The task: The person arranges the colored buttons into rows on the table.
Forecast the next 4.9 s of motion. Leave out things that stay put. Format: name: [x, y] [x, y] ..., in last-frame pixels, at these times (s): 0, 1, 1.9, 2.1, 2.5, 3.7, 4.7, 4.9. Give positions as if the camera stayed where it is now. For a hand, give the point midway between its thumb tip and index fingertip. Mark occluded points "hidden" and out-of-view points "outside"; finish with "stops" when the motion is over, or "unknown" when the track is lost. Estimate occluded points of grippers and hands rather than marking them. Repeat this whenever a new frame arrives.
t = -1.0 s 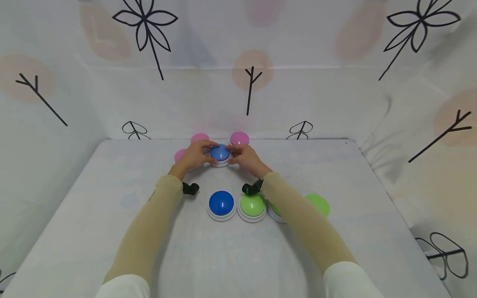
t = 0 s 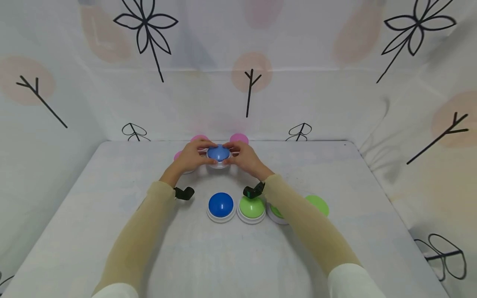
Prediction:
light blue button: [218, 155] [225, 166] [224, 180] [224, 185] [220, 197] [218, 231] [220, 240] [221, 239]
left hand: [224, 154] [230, 164] [224, 179] [222, 183] [219, 193] [218, 226] [221, 237] [221, 236]
right hand: [229, 153] [236, 163] [237, 179] [235, 184] [230, 198] [228, 235] [229, 244] [229, 244]

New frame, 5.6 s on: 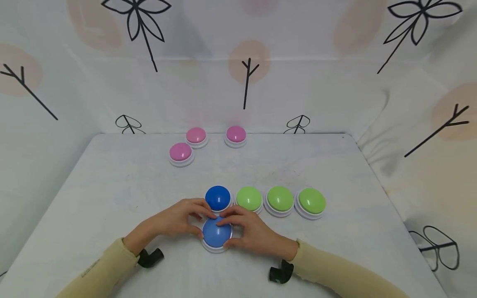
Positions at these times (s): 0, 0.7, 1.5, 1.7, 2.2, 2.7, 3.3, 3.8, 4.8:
left hand: [217, 229] [216, 227] [202, 194] [195, 184] [180, 169] [176, 160] [181, 158] [182, 159] [188, 156]
right hand: [226, 237] [226, 232] [219, 194] [215, 179] [203, 163] [195, 149] [196, 150] stops

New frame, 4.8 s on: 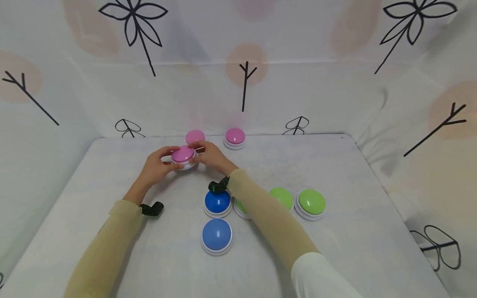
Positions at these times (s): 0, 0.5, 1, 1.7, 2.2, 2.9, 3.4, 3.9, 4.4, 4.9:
pink button: [183, 156] [183, 156] [188, 155] [197, 160] [208, 167] [222, 181] [233, 190] [243, 199] [247, 210] [250, 220]
left hand: [187, 157] [186, 155] [191, 154] [200, 160] [211, 167] [226, 181] [235, 191] [244, 202] [248, 212] [251, 222]
right hand: [194, 153] [193, 153] [198, 153] [209, 158] [220, 165] [235, 178] [246, 188] [255, 200] [259, 212] [263, 222]

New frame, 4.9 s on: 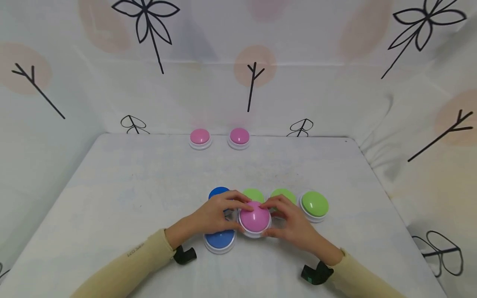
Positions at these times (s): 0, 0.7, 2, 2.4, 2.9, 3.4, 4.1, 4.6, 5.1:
pink button: [255, 219] [254, 234] stops
left hand: [255, 222] [255, 234] [256, 235] [256, 234] [252, 230] [244, 207] [230, 174] [227, 159] [227, 151]
right hand: [267, 222] [267, 236] [265, 239] [266, 239] [269, 234] [273, 215] [270, 170] [261, 147] [255, 135]

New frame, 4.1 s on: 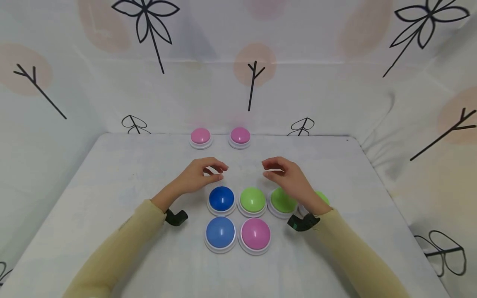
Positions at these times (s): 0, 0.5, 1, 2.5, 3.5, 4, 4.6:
left hand: [231, 173] [228, 159] [228, 150] [240, 141] [240, 144] stops
right hand: [270, 169] [262, 147] [256, 134] [252, 139] [250, 144] stops

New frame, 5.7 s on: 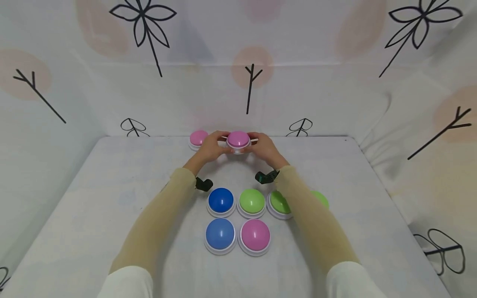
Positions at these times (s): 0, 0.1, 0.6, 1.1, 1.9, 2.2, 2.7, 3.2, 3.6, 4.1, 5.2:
pink button: [238, 142] [239, 141] [243, 145] [251, 151] [265, 161] [270, 168] [279, 179] [286, 189] [288, 198] [289, 210] [291, 234]
left hand: [239, 142] [240, 142] [245, 145] [252, 151] [266, 162] [270, 167] [278, 178] [284, 186] [286, 194] [287, 203] [289, 226]
right hand: [250, 142] [250, 143] [255, 146] [263, 152] [278, 163] [283, 169] [292, 180] [297, 190] [300, 199] [302, 211] [303, 237]

